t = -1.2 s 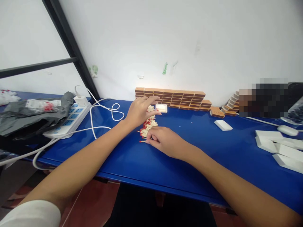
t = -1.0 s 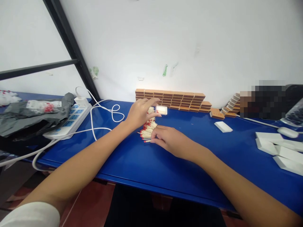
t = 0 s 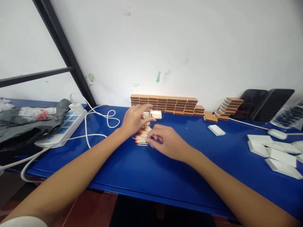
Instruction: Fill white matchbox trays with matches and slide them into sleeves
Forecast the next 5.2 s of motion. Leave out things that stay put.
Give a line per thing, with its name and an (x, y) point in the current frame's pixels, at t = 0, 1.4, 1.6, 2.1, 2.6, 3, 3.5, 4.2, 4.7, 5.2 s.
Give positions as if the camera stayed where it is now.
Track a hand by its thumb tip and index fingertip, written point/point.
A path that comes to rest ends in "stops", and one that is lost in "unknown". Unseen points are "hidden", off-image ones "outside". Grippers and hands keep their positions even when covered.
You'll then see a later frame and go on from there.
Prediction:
white matchbox tray: (156, 115) (158, 120) (160, 120) (161, 122) (161, 123) (161, 122) (156, 116) (156, 117) (163, 122) (156, 116)
red-tipped match: hidden (143, 148) (143, 148) (143, 148) (143, 148) (143, 148) (143, 148) (145, 145) (162, 121) hidden
left hand: (156, 119)/(153, 107) (157, 123)/(156, 110) (159, 125)/(158, 111) (160, 128)/(159, 112) (161, 129)/(160, 114) (161, 128)/(159, 112) (156, 121)/(153, 107) (155, 120)/(154, 108) (162, 128)/(161, 113) (154, 118)/(154, 107)
right hand: (151, 138)/(150, 141) (166, 121)/(167, 123) (167, 120)/(167, 122) (165, 122)/(166, 123) (164, 124)/(165, 124) (164, 122)/(165, 123) (149, 146)/(151, 148) (150, 141)/(153, 143) (165, 121)/(165, 122) (159, 131)/(155, 133)

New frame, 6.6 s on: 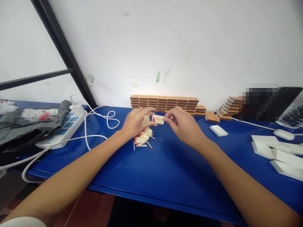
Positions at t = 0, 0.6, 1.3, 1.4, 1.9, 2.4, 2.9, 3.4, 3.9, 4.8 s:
red-tipped match: hidden hidden (141, 150) (141, 150) (141, 150) (141, 150) (139, 156) (146, 148) (142, 146) (160, 118)
right hand: (165, 119)/(165, 120) (160, 124)/(159, 125) (151, 138)/(152, 142) (157, 128)/(158, 131) (165, 119)/(164, 121) (147, 150)/(145, 147) (140, 155)/(143, 158) (144, 139)/(143, 145) (146, 144)/(146, 145) (164, 120)/(163, 122)

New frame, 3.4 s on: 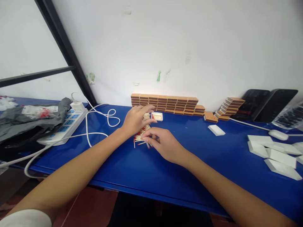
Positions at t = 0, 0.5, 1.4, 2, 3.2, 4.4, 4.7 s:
white matchbox tray: (157, 116) (158, 116) (160, 118) (156, 115) (157, 116) (161, 121) (161, 120)
red-tipped match: (147, 144) (143, 144) (160, 117) hidden hidden hidden hidden
red-tipped match: hidden hidden hidden (151, 143) hidden (161, 118) hidden
left hand: (157, 122)/(155, 107) (157, 122)/(155, 107) (159, 123)/(158, 108) (155, 119)/(153, 105) (158, 120)/(155, 107) (160, 128)/(160, 111) (160, 126)/(159, 109)
right hand: (144, 137)/(143, 143) (146, 142)/(146, 143) (164, 119)/(164, 120) (155, 140)/(149, 143) (141, 142)/(143, 148) (165, 119)/(166, 121) (165, 119)/(166, 121)

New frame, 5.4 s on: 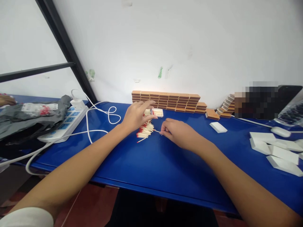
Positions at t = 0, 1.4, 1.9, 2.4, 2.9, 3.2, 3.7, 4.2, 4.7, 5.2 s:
white matchbox tray: (158, 113) (162, 117) (158, 113) (158, 112) (159, 113) stops
red-tipped match: (142, 140) (162, 114) hidden hidden hidden hidden hidden hidden hidden hidden
left hand: (157, 119)/(155, 104) (162, 122)/(160, 107) (158, 117)/(157, 105) (158, 117)/(156, 103) (159, 118)/(157, 104) stops
right hand: (162, 132)/(163, 135) (167, 116)/(167, 117) (162, 118)/(161, 120) (146, 139)/(146, 141) (146, 139)/(145, 141) (146, 138)/(146, 141) (146, 138)/(146, 140) (147, 139)/(149, 142) (147, 144)/(148, 146) (151, 135)/(152, 138)

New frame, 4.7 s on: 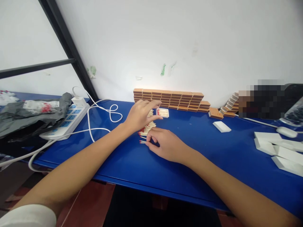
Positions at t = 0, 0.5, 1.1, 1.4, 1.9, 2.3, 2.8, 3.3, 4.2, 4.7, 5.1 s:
white matchbox tray: (163, 113) (161, 114) (165, 116) (164, 115) (161, 113) (161, 111) (160, 113) (159, 112) (163, 115) (167, 119) (161, 111)
red-tipped match: (143, 143) (149, 136) (165, 115) hidden hidden hidden hidden hidden hidden hidden hidden
red-tipped match: (143, 137) (143, 137) (143, 137) (143, 137) (143, 137) (142, 139) (143, 141) (156, 128) (170, 111) (166, 118) hidden
left hand: (162, 119)/(161, 104) (160, 118)/(160, 104) (164, 122)/(163, 106) (164, 121)/(162, 107) (162, 119)/(159, 104) (160, 115)/(158, 102) (160, 117)/(159, 104) (159, 117)/(158, 103) (162, 121)/(161, 105) (166, 126)/(166, 108) (161, 115)/(158, 101)
right hand: (149, 143)/(150, 144) (153, 133)/(154, 136) (168, 114)/(167, 116) unknown

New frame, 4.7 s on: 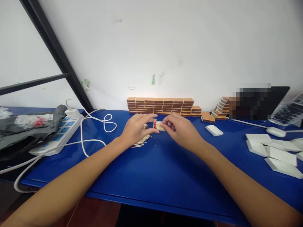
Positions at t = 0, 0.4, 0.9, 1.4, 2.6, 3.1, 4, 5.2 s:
white matchbox tray: (160, 125) (154, 118) (153, 118) (154, 118) (160, 124) (154, 118) stops
red-tipped matches: hidden hidden (136, 148) (143, 150) (159, 122) hidden hidden hidden
left hand: (160, 133)/(157, 115) (154, 122)/(150, 109) (153, 122)/(150, 109) (154, 123)/(151, 110) (160, 132)/(158, 114) (154, 122)/(150, 110) (155, 125)/(152, 111) (153, 124)/(151, 112)
right hand: (163, 123)/(164, 125) (147, 139)/(146, 140) (142, 146)/(144, 149) (151, 147)/(153, 150) (165, 122)/(165, 124) (148, 141)/(147, 143) (143, 145)/(144, 148) (153, 134)/(152, 136)

